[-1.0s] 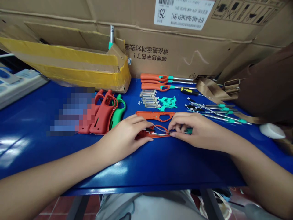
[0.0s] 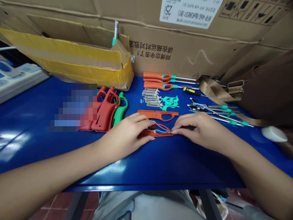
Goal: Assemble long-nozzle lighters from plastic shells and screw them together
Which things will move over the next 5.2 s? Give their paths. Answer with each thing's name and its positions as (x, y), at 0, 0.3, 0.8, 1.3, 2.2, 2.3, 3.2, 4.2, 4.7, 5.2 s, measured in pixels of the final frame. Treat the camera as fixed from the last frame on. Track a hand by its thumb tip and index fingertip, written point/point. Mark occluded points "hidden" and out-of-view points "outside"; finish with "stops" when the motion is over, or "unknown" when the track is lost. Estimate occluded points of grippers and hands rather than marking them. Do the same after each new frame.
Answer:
teal plastic trigger: hidden hidden hidden hidden hidden (169, 104) (162, 126) (165, 126) (164, 128) (165, 130)
left hand: (153, 137)/(157, 125) (154, 137)/(157, 124) (154, 136)/(156, 124) (155, 138)/(158, 126) (155, 139)/(161, 128) (155, 138)/(162, 129) (159, 138)/(162, 126) (161, 133)/(162, 137) (158, 129)/(157, 136) (162, 137)/(158, 137)
right hand: (174, 130)/(174, 135) (173, 130)/(171, 135) (173, 130)/(174, 134) (172, 133)/(176, 137) (176, 108)/(170, 106) (174, 109)/(168, 107) (171, 120)/(169, 124) (164, 135)/(161, 127) (167, 133)/(160, 121) (164, 134)/(162, 136)

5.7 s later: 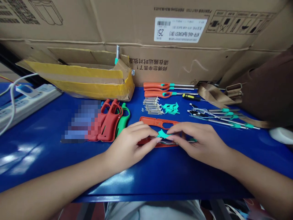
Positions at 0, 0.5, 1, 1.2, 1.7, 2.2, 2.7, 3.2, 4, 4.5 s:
left hand: (160, 140)/(160, 141) (160, 145)/(164, 144) (161, 144)/(164, 144) (160, 145)/(163, 140) (159, 144)/(161, 138) (154, 138)/(159, 137) (151, 137)/(157, 137) (154, 136)/(159, 135) (154, 136)/(160, 135) (155, 139)/(161, 137)
right hand: (170, 137)/(166, 137) (176, 138)/(175, 143) (172, 140)/(174, 144) (171, 139)/(172, 141) (171, 139)/(174, 144) (169, 142)/(172, 146) (170, 140)/(173, 141) (169, 142)/(172, 146) (168, 141)/(171, 144) (168, 138)/(169, 142)

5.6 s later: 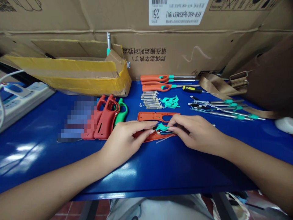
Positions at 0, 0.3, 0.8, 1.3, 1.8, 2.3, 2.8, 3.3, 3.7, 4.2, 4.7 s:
left hand: (153, 132)/(158, 124) (154, 131)/(158, 123) (152, 131)/(159, 125) (153, 134)/(160, 127) (152, 137)/(164, 130) (157, 142)/(163, 131) (147, 141)/(161, 128) (144, 143)/(160, 132) (149, 142)/(160, 131) (148, 145)/(161, 137) (148, 144)/(161, 137)
right hand: (172, 128)/(170, 131) (171, 128)/(170, 129) (172, 127)/(169, 128) (170, 134)/(171, 138) (171, 133)/(170, 136) (172, 133)/(172, 137) (172, 133)/(171, 137) (172, 134)/(170, 138) (169, 132)/(169, 136) (171, 134)/(172, 136) (172, 140)/(169, 137)

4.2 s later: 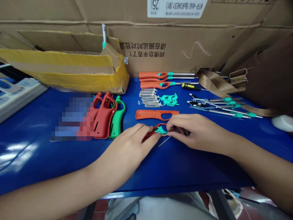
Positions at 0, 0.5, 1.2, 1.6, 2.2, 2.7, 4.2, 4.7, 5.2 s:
orange lighter shell half with nozzle and wires: (156, 131) (156, 131) (156, 132) (156, 131) (156, 131) (156, 131) (156, 131) (156, 131) (162, 133)
teal plastic trigger: (161, 130) (160, 130) (161, 130) (161, 131) (161, 131) (161, 131) (161, 130) (161, 131) (167, 127)
right hand: (170, 132)/(171, 134) (171, 138)/(168, 136) (170, 132)/(169, 136) (172, 134)/(168, 137) (172, 138)/(167, 142) (170, 140)/(168, 142) (174, 140)/(169, 141) (174, 141)/(169, 142) (177, 112)/(169, 106)

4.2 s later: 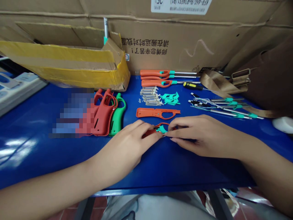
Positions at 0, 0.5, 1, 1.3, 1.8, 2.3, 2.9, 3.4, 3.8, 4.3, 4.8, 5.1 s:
orange lighter shell half with nozzle and wires: (157, 130) (157, 129) (163, 131) (163, 131) (160, 127) (163, 127) (163, 128) (161, 130) (161, 130) (161, 130) (158, 129) (161, 129)
teal plastic trigger: (162, 129) (162, 129) (168, 126) stops
small clear gas tank: hidden hidden hidden hidden (152, 103) (162, 108) (166, 103) (162, 113) (157, 127) (154, 121) (155, 120) (158, 127)
left hand: (145, 142)/(162, 136) (145, 142)/(161, 136) (152, 140)/(163, 134) (152, 137)/(163, 129) (155, 134)/(162, 128) (156, 134)/(163, 129) (155, 132)/(161, 122) (156, 130)/(157, 107) (157, 133)/(162, 130) (154, 127)/(157, 127) (152, 121)/(155, 127) (155, 129)/(159, 133)
right hand: (175, 139)/(170, 140) (174, 140)/(170, 140) (178, 111)/(170, 105) (179, 107)/(171, 102) (167, 117)/(156, 107) (171, 109)/(169, 108) (174, 106)/(174, 105) (172, 116)/(172, 115) (166, 129)/(165, 128) (172, 136)/(167, 134) (171, 128)/(169, 130) (169, 126)/(169, 129)

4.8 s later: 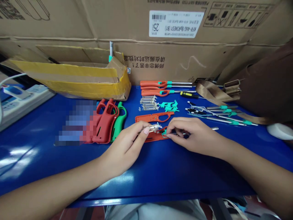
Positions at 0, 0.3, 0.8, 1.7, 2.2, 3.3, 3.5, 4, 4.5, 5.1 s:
small clear gas tank: (154, 128) (157, 134) (156, 135) (156, 135) (156, 135) (156, 136) (156, 136) (156, 136) (156, 137) (156, 139)
left hand: (151, 129)/(154, 134) (154, 136)/(158, 140) (154, 136)/(157, 141) (154, 136)/(157, 141) (153, 136)/(157, 141) (154, 138)/(158, 142) stops

